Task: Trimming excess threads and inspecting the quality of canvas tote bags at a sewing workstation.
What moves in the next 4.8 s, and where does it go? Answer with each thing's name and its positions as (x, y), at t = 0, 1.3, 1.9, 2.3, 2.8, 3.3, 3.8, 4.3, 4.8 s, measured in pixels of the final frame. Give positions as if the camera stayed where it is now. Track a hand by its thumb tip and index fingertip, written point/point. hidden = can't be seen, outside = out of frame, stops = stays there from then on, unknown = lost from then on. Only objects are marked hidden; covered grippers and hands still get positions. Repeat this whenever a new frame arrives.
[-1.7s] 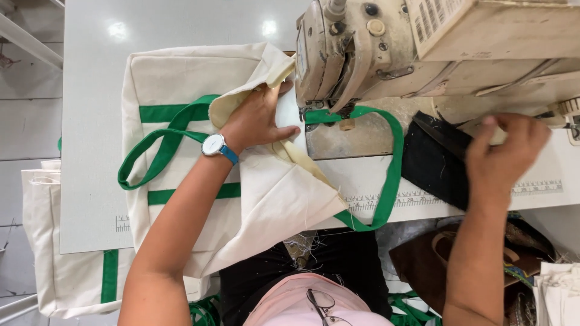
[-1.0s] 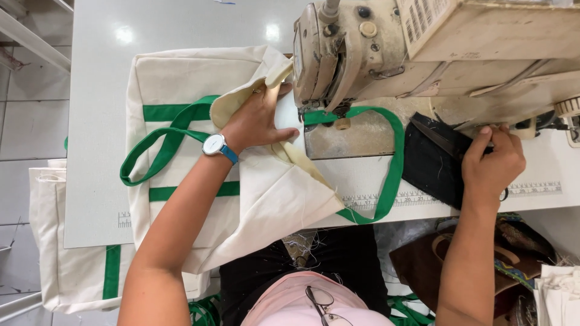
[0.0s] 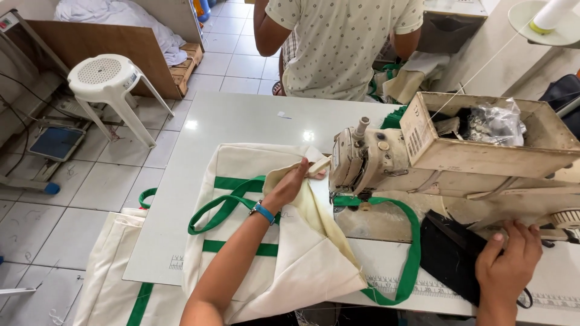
left hand: (305, 158)/(320, 171) (317, 152)/(319, 155) (332, 261)/(336, 238) (317, 305)/(294, 306) (328, 323)/(309, 308) outside/(315, 325) (331, 291)/(333, 274) (326, 304)/(321, 296) (326, 280)/(329, 265)
right hand: (502, 235)/(508, 222) (505, 234)/(507, 221) (505, 234)/(507, 220) (406, 274)/(401, 256) (343, 292)/(344, 283) (330, 292)/(323, 276) (342, 292)/(335, 281) (345, 266)/(343, 265) (342, 280)/(340, 280)

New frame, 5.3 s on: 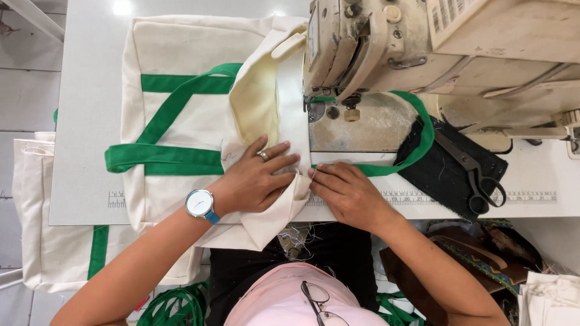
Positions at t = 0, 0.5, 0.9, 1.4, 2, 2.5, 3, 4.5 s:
white canvas tote bag with green handles: (216, 127) (217, 92) (222, 60) (227, 60) (210, 108) (219, 101) (196, 166) (193, 122)
left hand: (287, 186)/(294, 177) (286, 148)/(292, 139) (285, 115)/(287, 107) (227, 101)/(218, 93) (280, 196)/(305, 176) (236, 134)/(223, 90) outside (52, 124)/(61, 109)
right hand: (319, 191)/(309, 184) (321, 154)/(306, 147) (324, 133)/(306, 125) (323, 135)/(308, 120) (315, 146)/(311, 123) (332, 154)/(328, 150) (286, 241)/(301, 209) (276, 270)/(281, 262)

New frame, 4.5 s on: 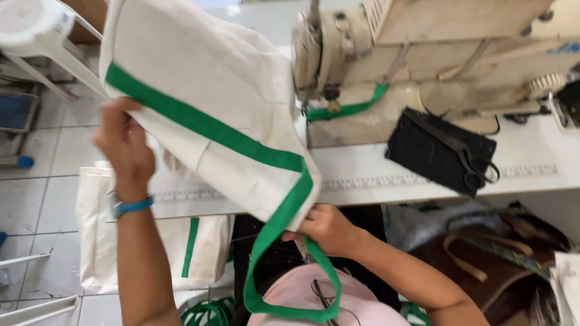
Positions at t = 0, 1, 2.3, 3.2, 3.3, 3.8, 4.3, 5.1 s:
white canvas tote bag with green handles: (213, 113) (211, 135) (202, 114) (203, 91) (202, 92) (201, 91) (198, 83) (207, 75)
left hand: (125, 118)/(130, 110) (292, 167)/(304, 153) (299, 160)/(306, 139) (301, 167)/(299, 152) (299, 169)/(296, 153) (303, 172)/(302, 155) (303, 146)/(298, 133) (252, 117)/(254, 74)
right hand: (284, 233)/(288, 228) (295, 219)/(297, 215) (298, 186)/(292, 183) (298, 165)/(298, 164) (300, 167)/(299, 165) (300, 165)/(301, 165) (303, 143)/(301, 143) (303, 129)/(313, 129)

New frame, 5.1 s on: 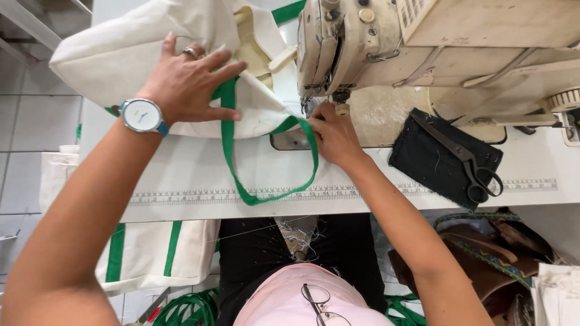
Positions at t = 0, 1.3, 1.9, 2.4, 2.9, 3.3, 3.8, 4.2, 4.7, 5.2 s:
white canvas tote bag with green handles: (186, 68) (188, 80) (181, 75) (181, 78) (222, 182) (199, 167) (194, 185) (188, 195) (206, 188) (211, 186)
left hand: (241, 114)/(244, 63) (288, 183)/(287, 190) (235, 85)/(237, 66) (226, 83)/(207, 81) (313, 274)/(307, 264) (253, 212)/(244, 212) (213, 288)/(211, 289) (216, 293)/(210, 295) (265, 166)/(254, 141) (338, 188)/(340, 166)
right hand: (298, 129)/(308, 129) (429, 150)/(440, 129) (273, 223)/(270, 196) (306, 228)/(314, 213) (315, 199)/(312, 178) (325, 199)/(310, 181) (285, 188)/(286, 176) (268, 216)/(266, 202) (298, 238)/(296, 231) (293, 232)/(294, 223)

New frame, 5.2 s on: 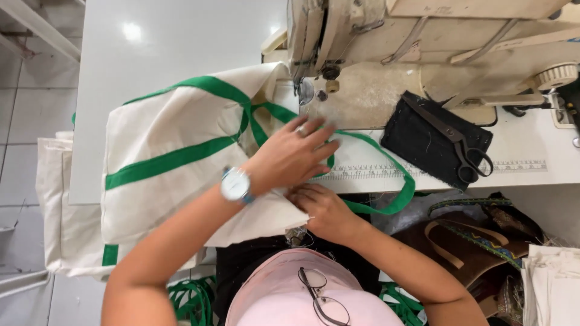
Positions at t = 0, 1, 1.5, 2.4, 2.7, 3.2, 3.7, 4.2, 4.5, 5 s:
white canvas tote bag with green handles: (201, 158) (199, 159) (206, 159) (198, 138) (199, 116) (202, 66) (203, 68) (195, 87) (200, 86) (203, 84)
left hand: (328, 168)/(331, 146) (300, 130)/(296, 127) (274, 273)/(257, 267) (295, 154)/(292, 145) (290, 127)/(283, 124) (282, 83)/(277, 79) (254, 85)/(240, 67) (315, 197)/(321, 195) (240, 218)/(226, 209) (179, 266)/(182, 251)
right hand: (284, 210)/(286, 203) (288, 208)/(291, 210) (292, 205)/(290, 203) (295, 180)/(296, 183) (301, 154)/(296, 160) (298, 119)/(295, 124) (304, 114)/(294, 113) (288, 132)/(284, 124) (293, 133)/(292, 125) (297, 131)/(298, 119)

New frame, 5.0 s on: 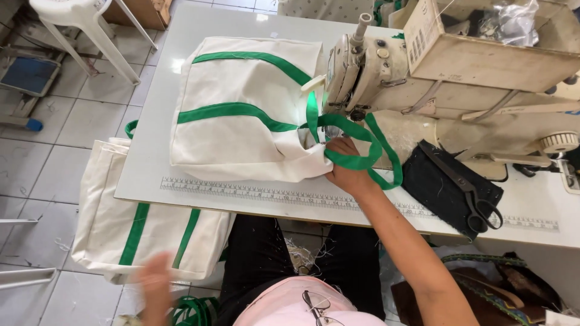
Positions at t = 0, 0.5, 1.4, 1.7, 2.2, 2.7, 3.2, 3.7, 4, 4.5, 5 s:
white canvas tote bag with green handles: (249, 109) (247, 107) (255, 109) (252, 109) (250, 141) (251, 153) (244, 120) (226, 112) (243, 107) (250, 108) (234, 125)
left hand: (188, 273)/(193, 259) outside/(132, 316) (291, 121)/(300, 126) (280, 112)/(276, 112) (302, 272)/(297, 267) (326, 271)/(313, 260) (309, 216)/(289, 204) (111, 98)/(123, 119) (58, 78)/(61, 65) (288, 158)/(298, 151) (266, 232)/(262, 236)
right hand: (319, 160)/(322, 149) (316, 160)/(320, 147) (316, 173)/(321, 166) (310, 168)/(317, 168) (305, 175)/(302, 162) (310, 197)/(304, 180) (299, 211)/(292, 191) (286, 178)/(293, 146) (276, 180)/(285, 173) (289, 196)/(299, 192) (283, 193)/(283, 181)

